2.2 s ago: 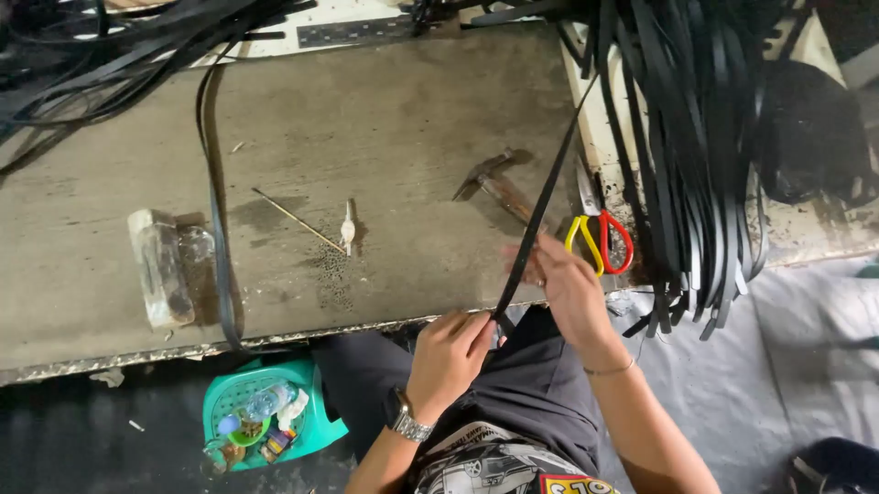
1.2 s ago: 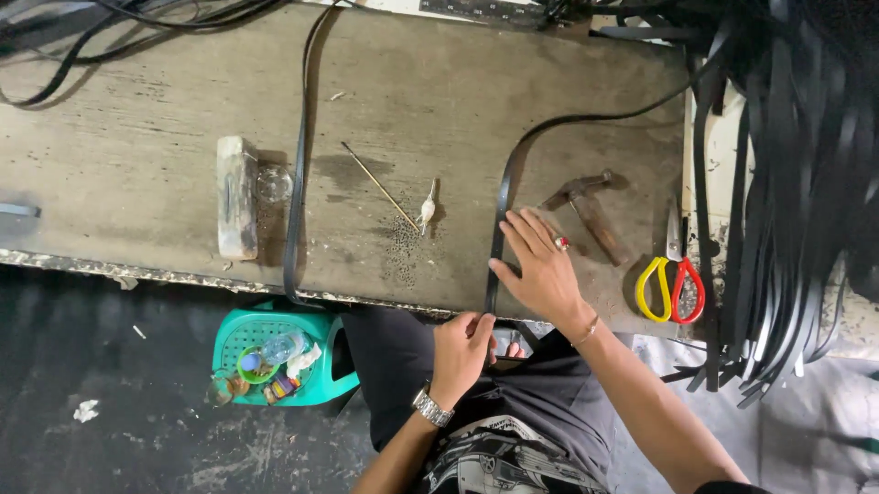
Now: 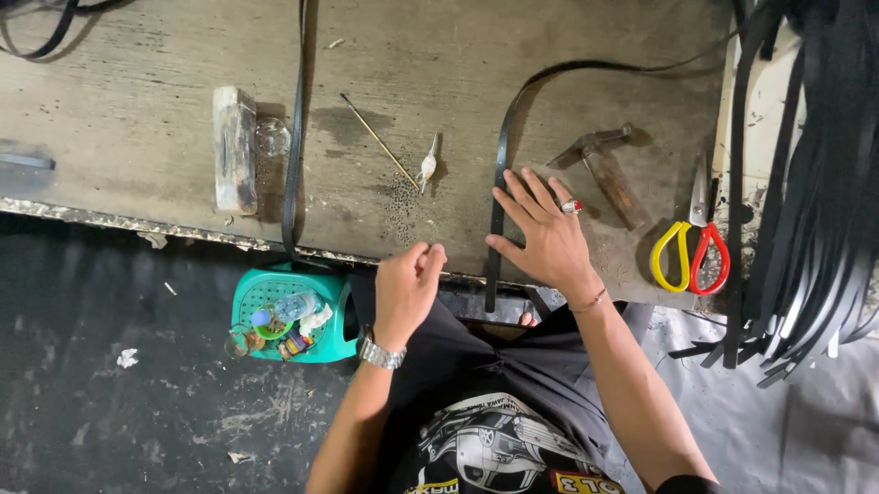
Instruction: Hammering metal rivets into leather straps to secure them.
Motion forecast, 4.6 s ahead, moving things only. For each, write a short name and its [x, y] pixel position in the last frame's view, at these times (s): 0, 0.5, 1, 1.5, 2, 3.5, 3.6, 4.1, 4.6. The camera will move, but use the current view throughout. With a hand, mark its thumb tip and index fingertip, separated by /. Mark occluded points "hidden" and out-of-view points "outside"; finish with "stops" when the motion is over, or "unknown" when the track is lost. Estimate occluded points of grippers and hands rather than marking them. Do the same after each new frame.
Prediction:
black leather strap: [516, 99] [504, 108] [498, 123] [499, 124] [503, 127] [502, 145] stops
metal punch with white wrapped grip: [429, 165] [430, 160] [456, 187] [472, 188] [485, 185] [475, 190] [479, 190] [489, 194] [488, 194]
left hand: [441, 250]/[438, 271] [429, 173]/[425, 150] [449, 180]/[452, 171] [475, 195]/[476, 177] [482, 182]/[486, 171] [476, 181]/[486, 178] [480, 184]/[488, 180] [490, 193]/[498, 185] [493, 194]/[500, 183]
right hand: [482, 237]/[493, 191] [479, 239]/[493, 188] [475, 241]/[493, 187] [475, 258]/[492, 184] [482, 243]/[497, 186] stops

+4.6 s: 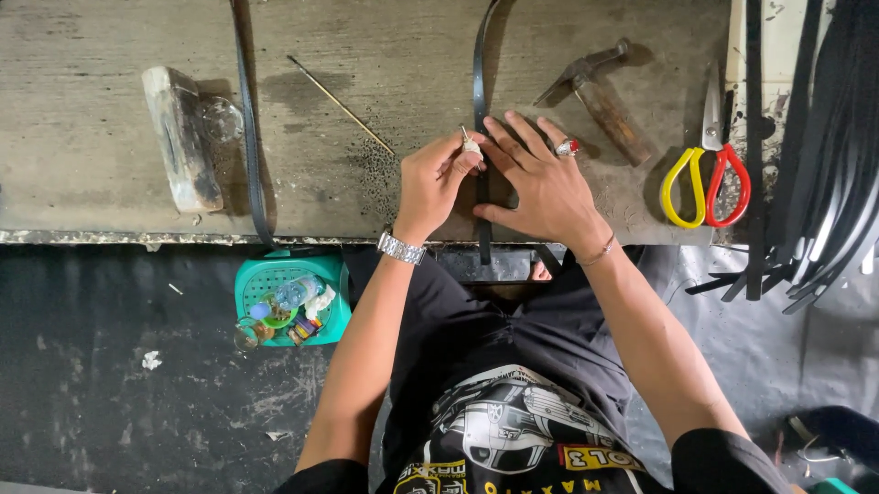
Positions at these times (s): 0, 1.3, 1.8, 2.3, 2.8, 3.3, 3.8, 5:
black leather strap: [479, 96] [477, 115] [476, 115] [477, 121] [475, 107] stops
metal punch with white wrapped grip: [471, 150] [482, 162] [485, 167] [487, 172] [485, 166] [463, 141] [469, 146] [470, 146]
wooden-handled hammer: [604, 106] [604, 101] [546, 159] [541, 167] [619, 90] [629, 103] stops
left hand: [475, 150]/[481, 135] [489, 173]/[495, 166] [495, 175]/[496, 153] [494, 178]/[497, 158] [491, 176]/[495, 172] [469, 142]/[473, 135] [479, 145]/[480, 135] [481, 148]/[481, 136]
right hand: [467, 211]/[480, 141] [595, 126]/[631, 107] [554, 201]/[582, 199] [555, 206]/[584, 212] [602, 133]/[618, 99] [473, 209]/[487, 162] stops

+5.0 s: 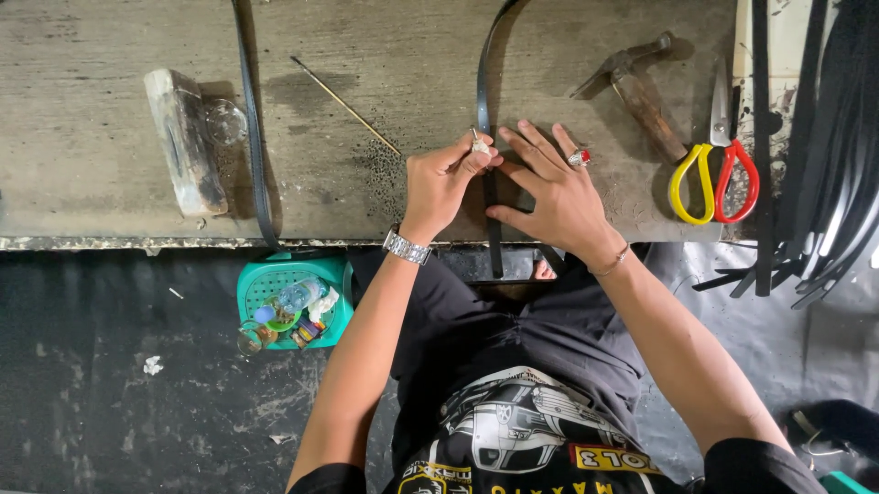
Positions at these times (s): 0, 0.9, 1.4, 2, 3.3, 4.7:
black leather strap: [482, 107] [483, 107] [483, 104] [486, 87] [479, 91] [483, 102]
metal punch with white wrapped grip: [479, 147] [484, 153] [490, 161] [501, 169] [457, 137] [487, 155]
wooden-handled hammer: [641, 100] [641, 100] [634, 90] [552, 165] [641, 108] [642, 103]
left hand: [490, 149]/[491, 137] [499, 152]/[499, 137] [499, 172]/[507, 164] [504, 176]/[505, 154] [454, 132]/[467, 123] [494, 161]/[499, 148]
right hand: [483, 210]/[499, 167] [484, 209]/[501, 164] [633, 116]/[659, 102] [557, 195]/[574, 174] [490, 196]/[497, 154] [627, 119]/[670, 115]

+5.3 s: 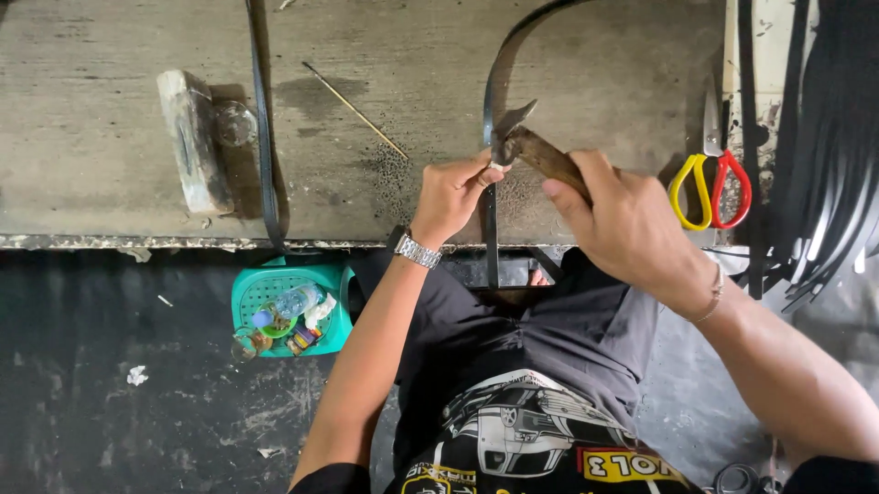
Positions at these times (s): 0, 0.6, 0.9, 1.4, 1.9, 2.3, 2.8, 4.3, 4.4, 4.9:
metal punch with white wrapped grip: [499, 166] [495, 164] [494, 162] [470, 145] [476, 145] [478, 146] [491, 157] [494, 159] [492, 158] [468, 142]
wooden-handled hammer: [549, 161] [613, 107] [631, 109] [631, 109] [631, 109] [631, 109] [634, 104] [625, 110] stops
left hand: [500, 172]/[502, 153] [505, 171]/[507, 151] [502, 172]/[501, 153] [470, 143]/[477, 133] [481, 145]/[484, 134] [482, 147]/[484, 133] [498, 163]/[504, 148] [501, 168]/[501, 146] [500, 167]/[499, 145] [469, 141]/[474, 129]
right hand: [548, 187]/[570, 165] [602, 128]/[631, 111] [539, 157]/[551, 122] [483, 212]/[493, 164] [482, 212]/[494, 163] [481, 214]/[494, 164] [636, 129]/[665, 124] [540, 167]/[556, 122] [494, 189]/[501, 130] [479, 205]/[492, 160]

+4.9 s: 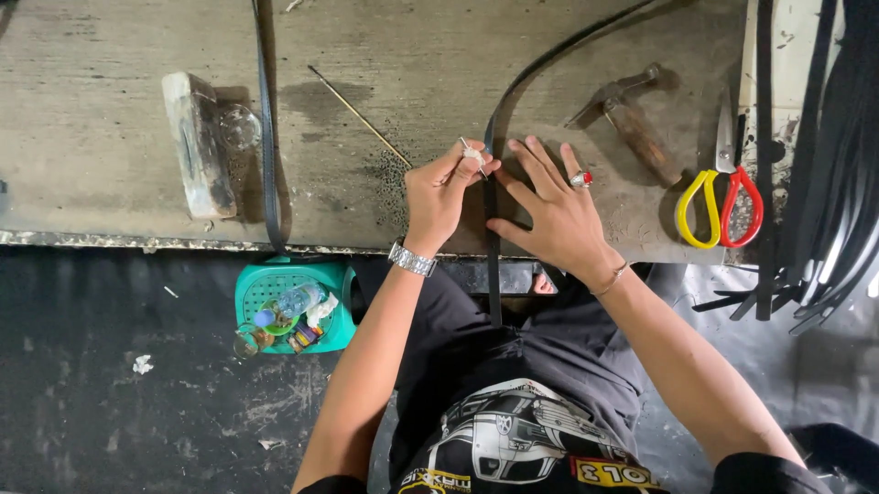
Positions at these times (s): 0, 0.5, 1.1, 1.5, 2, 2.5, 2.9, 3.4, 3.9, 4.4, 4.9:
black leather strap: [493, 113] [495, 118] [502, 114] [506, 108] [510, 103] [514, 98] [515, 97] [514, 110] [502, 123] [519, 119] [539, 146]
metal punch with white wrapped grip: [474, 156] [481, 158] [490, 163] [497, 168] [497, 173] [497, 174] [495, 171] [439, 198] [456, 208] [454, 217] [505, 266]
wooden-handled hammer: [633, 126] [633, 126] [633, 126] [639, 128] [559, 168] [611, 137] [639, 138] stops
left hand: [475, 156]/[481, 143] [482, 158]/[488, 146] [497, 169]/[499, 151] [502, 174]/[506, 151] [500, 179]/[506, 162] [501, 180]/[505, 159] [505, 179]/[507, 159] [428, 183]/[449, 191] [486, 205]/[478, 204] [480, 214]/[477, 211] [522, 265]/[521, 259]
right hand: [484, 220]/[499, 175] [486, 220]/[499, 176] [509, 200]/[526, 166] [631, 145]/[657, 144] [567, 212]/[591, 196] [609, 168]/[632, 158] [511, 197]/[527, 163] [482, 220]/[499, 165] [511, 214]/[507, 174] [499, 283]/[486, 283] [540, 94]/[526, 74]

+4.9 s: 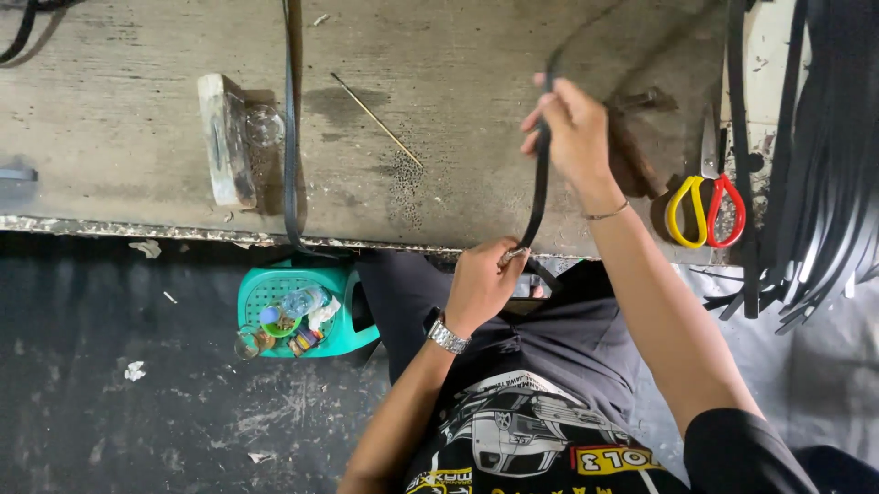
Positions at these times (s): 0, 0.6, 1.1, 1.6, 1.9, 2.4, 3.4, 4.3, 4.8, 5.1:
black leather strap: [544, 144] [492, 144] [508, 146] [506, 142] stops
metal punch with white wrapped grip: [511, 255] [495, 253] [456, 190] [479, 159] [475, 160] [479, 162] [494, 164] stops
left hand: [527, 253]/[525, 249] [506, 249]/[495, 272] [462, 186]/[468, 177] [489, 161]/[492, 156] [479, 156]/[493, 149] [491, 164]/[483, 153] [496, 168]/[503, 154] stops
right hand: [546, 97]/[533, 80] [498, 218]/[485, 187] [493, 221]/[503, 164] [491, 220]/[501, 150] [492, 210]/[505, 154] [495, 213]/[500, 163] stops

